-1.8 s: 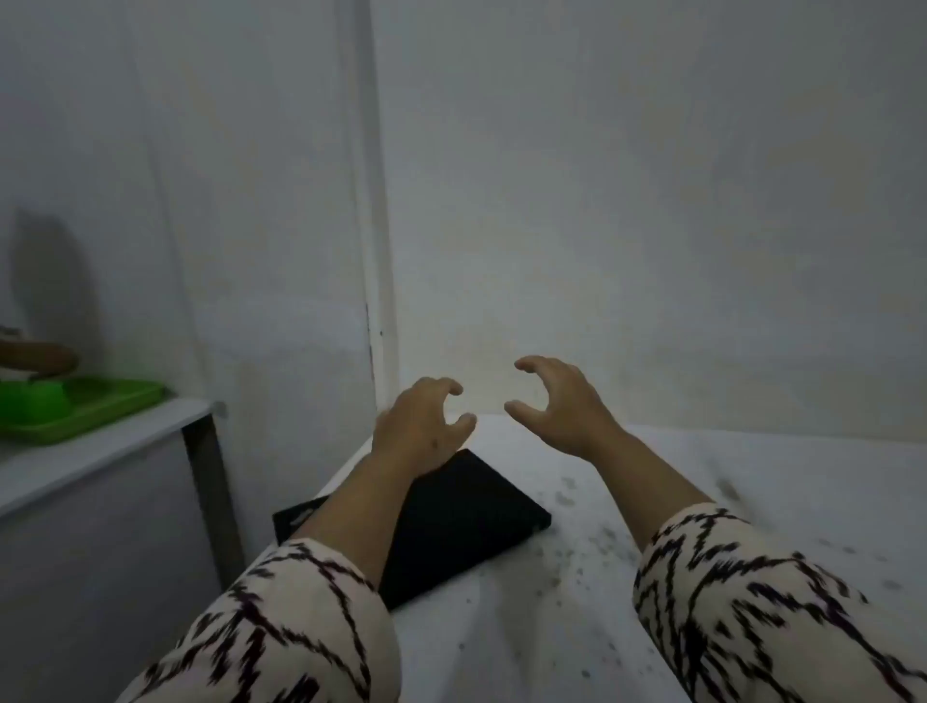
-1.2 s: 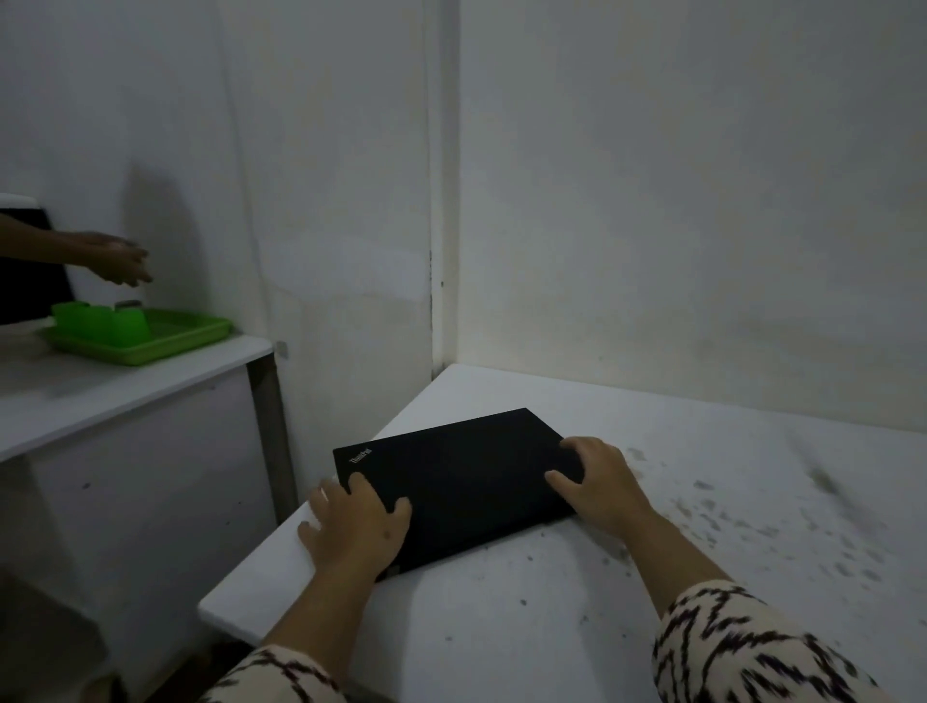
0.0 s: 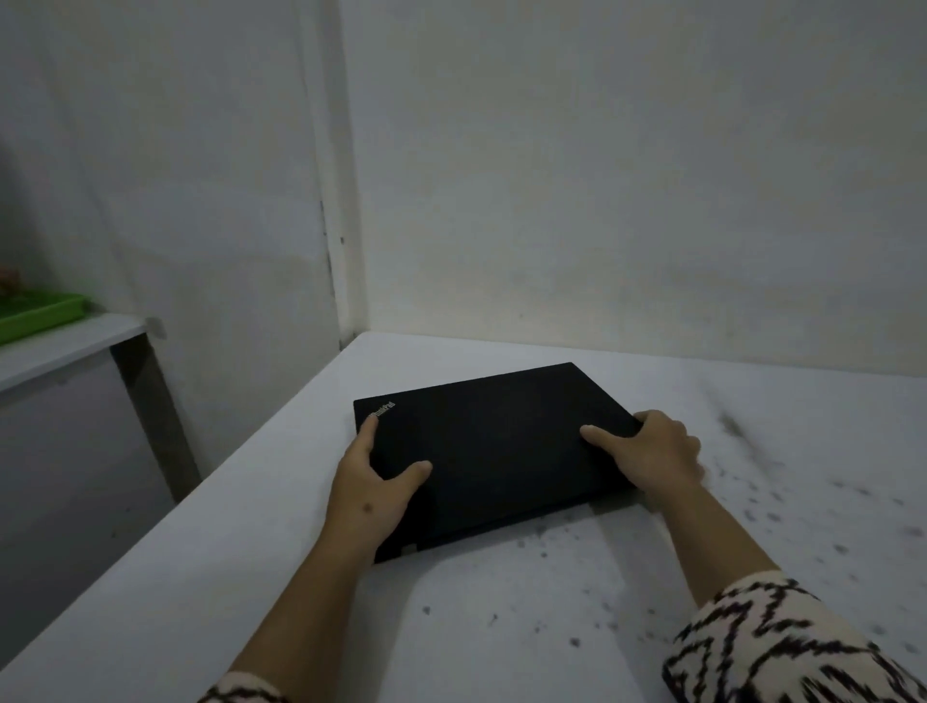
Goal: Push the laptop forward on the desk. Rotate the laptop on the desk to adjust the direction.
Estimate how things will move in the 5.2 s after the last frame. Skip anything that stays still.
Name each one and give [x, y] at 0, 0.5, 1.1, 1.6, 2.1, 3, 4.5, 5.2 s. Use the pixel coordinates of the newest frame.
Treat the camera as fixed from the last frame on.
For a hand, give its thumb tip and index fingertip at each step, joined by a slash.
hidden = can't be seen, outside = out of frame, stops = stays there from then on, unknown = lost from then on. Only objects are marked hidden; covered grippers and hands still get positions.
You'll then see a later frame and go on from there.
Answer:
black ThinkPad laptop: [497, 449] [635, 457] [662, 448] [665, 448] [658, 448] [642, 462] [636, 469] [639, 472]
left hand: [428, 456]/[384, 402] [573, 444]/[524, 397] [587, 424]/[548, 391] [640, 506]/[548, 420] [583, 492]/[536, 414] [698, 505]/[584, 467] [657, 506]/[559, 443] [571, 455]/[546, 423]
right hand: [579, 420]/[621, 434] [712, 444]/[754, 469] [752, 457]/[807, 475] [756, 447]/[817, 477] [746, 468]/[809, 505] [735, 435]/[764, 419] [689, 454]/[731, 480] [698, 497]/[753, 525]

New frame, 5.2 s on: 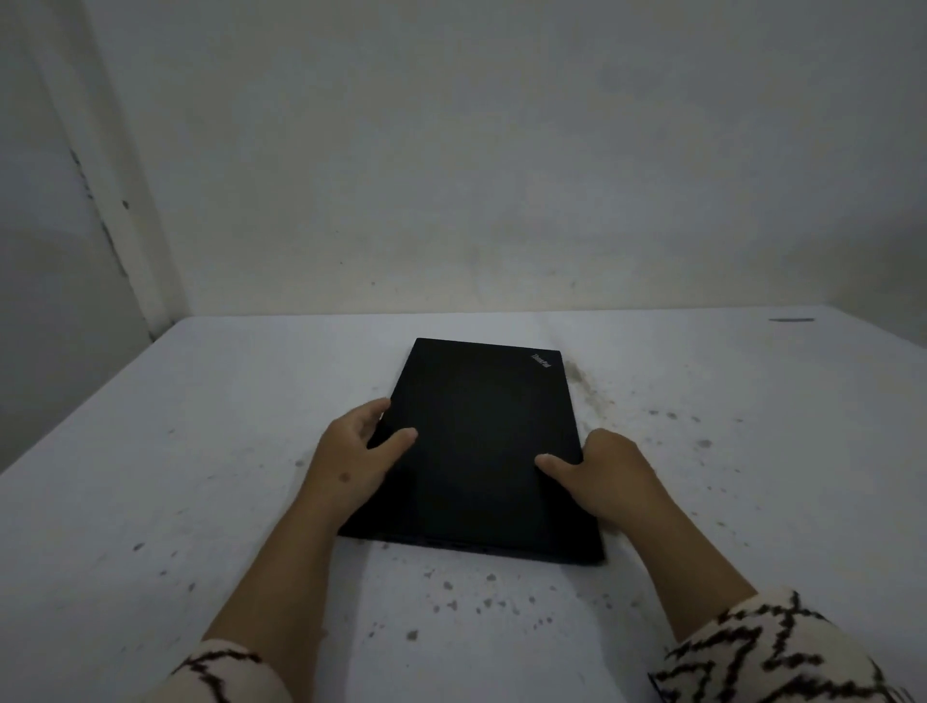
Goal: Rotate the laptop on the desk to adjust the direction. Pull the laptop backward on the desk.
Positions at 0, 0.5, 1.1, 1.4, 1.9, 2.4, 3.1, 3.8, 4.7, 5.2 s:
black ThinkPad laptop: [479, 438] [482, 441] [454, 447] [439, 447] [441, 438] [459, 437] [513, 451] [507, 457] [498, 417] [492, 375]
left hand: [414, 431]/[391, 399] [440, 474]/[373, 434] [330, 418]/[327, 405] [399, 469]/[321, 435] [445, 493]/[346, 469] [395, 470]/[392, 436] [368, 414]/[408, 413] [418, 468]/[383, 416] [458, 493]/[426, 416] [457, 427]/[419, 381]
right hand: [539, 449]/[582, 468] [540, 414]/[579, 457] [499, 460]/[537, 486] [533, 385]/[566, 410] [506, 370]/[538, 374] [534, 376]/[571, 384] [626, 444]/[672, 467] [608, 453]/[662, 427] [564, 479]/[566, 404] [545, 420]/[551, 370]

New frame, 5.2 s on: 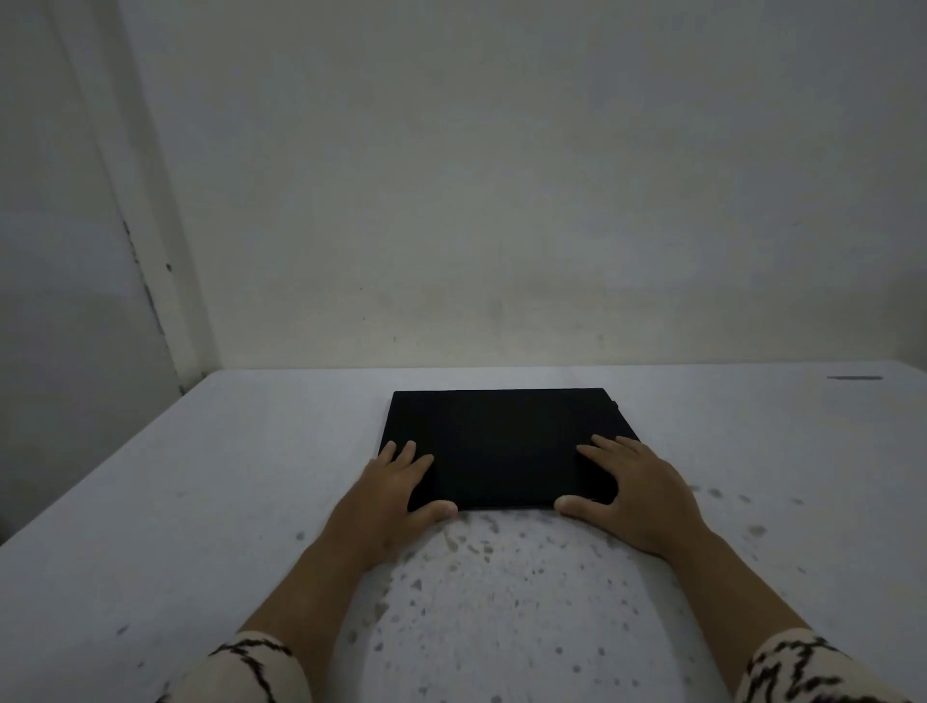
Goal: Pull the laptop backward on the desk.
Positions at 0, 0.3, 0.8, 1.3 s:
black ThinkPad laptop: [507, 444] [506, 419] [505, 399] [504, 393]
left hand: [467, 503]/[431, 446] [468, 467]/[436, 421] [466, 440]/[441, 399] [467, 434]/[443, 393]
right hand: [562, 502]/[575, 436] [556, 463]/[569, 413] [542, 439]/[562, 395] [542, 430]/[561, 389]

